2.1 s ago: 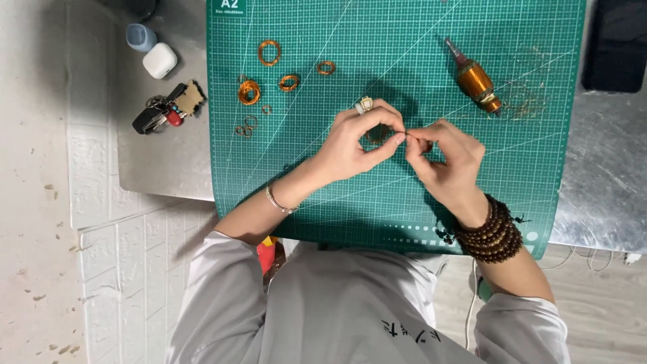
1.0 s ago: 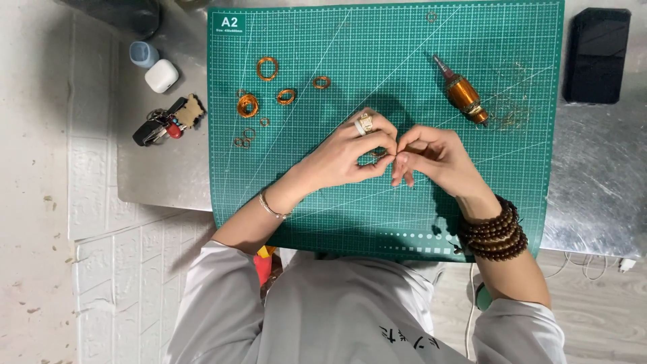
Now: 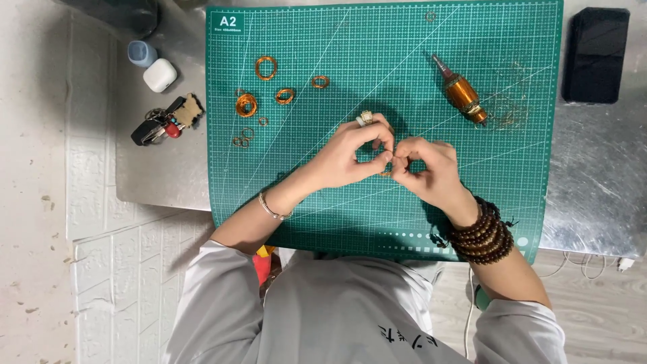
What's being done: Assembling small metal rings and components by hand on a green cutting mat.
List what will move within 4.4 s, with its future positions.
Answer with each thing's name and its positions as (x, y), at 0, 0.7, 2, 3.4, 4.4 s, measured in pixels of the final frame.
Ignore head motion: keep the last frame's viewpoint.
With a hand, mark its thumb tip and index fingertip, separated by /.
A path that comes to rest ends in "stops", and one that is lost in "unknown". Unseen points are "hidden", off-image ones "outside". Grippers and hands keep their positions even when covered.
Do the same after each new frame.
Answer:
copper wire coil with loose strand: (385, 169) (399, 144) (392, 155) (377, 178) (378, 178)
right hand: (393, 154)/(393, 159) (392, 157)/(400, 162) (396, 145)/(397, 145) (396, 147)/(393, 155) (391, 148)/(391, 159)

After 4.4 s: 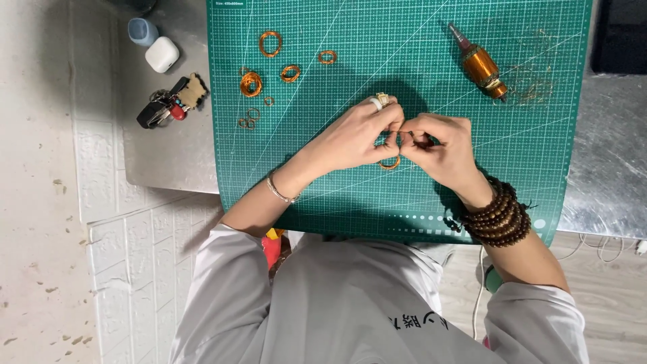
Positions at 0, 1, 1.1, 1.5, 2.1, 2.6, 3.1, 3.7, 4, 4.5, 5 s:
copper wire coil with loose strand: (389, 160) (411, 153) (413, 152) (408, 153) (402, 161) (394, 160) (398, 157) (392, 172) (398, 150) (401, 146) (403, 171)

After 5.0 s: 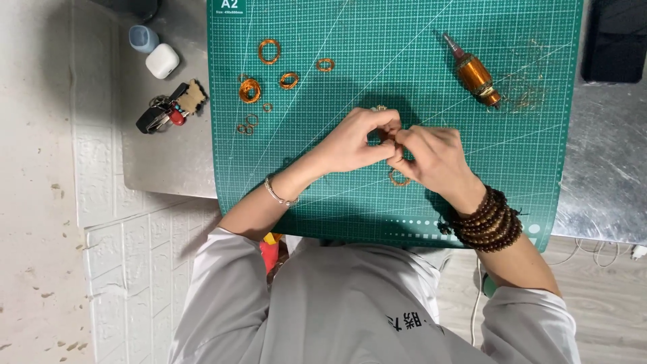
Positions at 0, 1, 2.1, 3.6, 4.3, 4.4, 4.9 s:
copper wire coil with loose strand: (399, 176) (401, 163) (391, 164) (398, 172) (405, 159) (406, 156) (417, 143)
left hand: (389, 145)/(392, 147) (411, 138)/(409, 133) (403, 130)/(409, 127) (404, 128)/(414, 124) (403, 129)/(405, 122) stops
right hand: (401, 139)/(396, 143) (416, 125)/(420, 131) (419, 126)/(421, 131) (415, 128)/(413, 136) (402, 134)/(403, 130) (403, 132)/(405, 129) (414, 129)/(413, 128)

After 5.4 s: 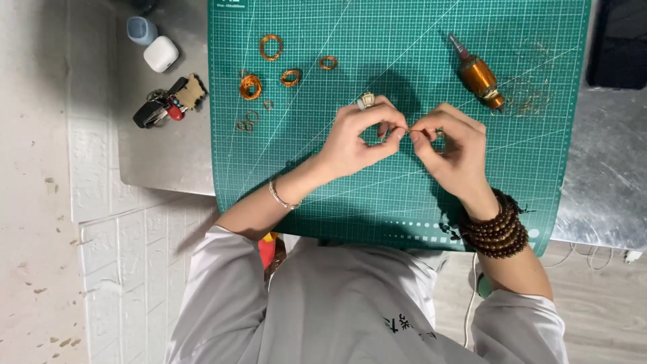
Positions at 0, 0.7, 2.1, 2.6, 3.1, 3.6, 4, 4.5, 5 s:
copper wire coil with loose strand: (422, 146) (425, 150) hidden hidden (442, 144) (451, 145) hidden hidden hidden
left hand: (402, 129)/(410, 130) (404, 131)/(409, 126) (383, 109)/(391, 109) (405, 123)/(411, 121) (401, 136)/(402, 137) (394, 127)/(391, 130) (388, 116)/(386, 119) (394, 135)/(392, 139) (388, 129)/(383, 135)
right hand: (411, 131)/(410, 135) (423, 129)/(422, 128) (481, 97)/(470, 99) (418, 124)/(414, 123) (413, 136)/(406, 135) (420, 132)/(410, 136) (433, 119)/(428, 125) (443, 109)/(439, 116) (447, 110)/(443, 114)

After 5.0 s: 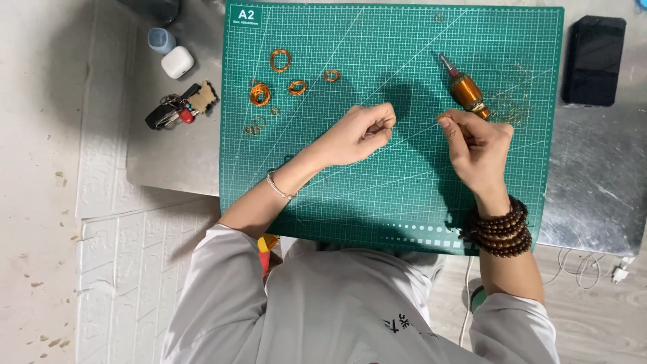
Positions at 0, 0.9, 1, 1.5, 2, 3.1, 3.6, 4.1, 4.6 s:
copper wire coil with loose strand: hidden (432, 113) (432, 118) (432, 142) (422, 149) hidden (425, 134) (413, 147) hidden
left hand: (387, 134)/(383, 139) (392, 138)/(392, 138) (393, 139)/(393, 139) (392, 143)/(391, 142) (389, 146)/(388, 145) (396, 133)/(396, 127) (400, 140)/(402, 134) (408, 142)/(413, 135) (411, 145)/(410, 144)
right hand: (440, 117)/(436, 120) (404, 131)/(397, 120) (406, 133)/(400, 133) (406, 140)/(404, 134) (410, 138)/(408, 136) (418, 132)/(416, 133) (418, 143)/(416, 143) (419, 147)/(420, 147) (421, 147)/(421, 149)

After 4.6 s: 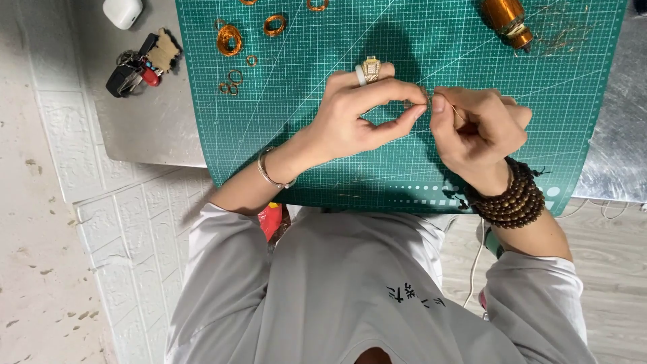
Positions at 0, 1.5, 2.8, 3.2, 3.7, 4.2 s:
copper wire coil with loose strand: hidden (434, 96) hidden (428, 112) (475, 95) (458, 112)
left hand: (423, 101)/(421, 101) (424, 79)/(443, 40) (403, 78)/(406, 83) (372, 34)/(368, 46) unknown
right hand: (437, 101)/(437, 102) (430, 80)/(419, 80) (420, 78)/(408, 93) (448, 80)/(436, 97) (528, 51)/(501, 60) (500, 47)/(480, 62)

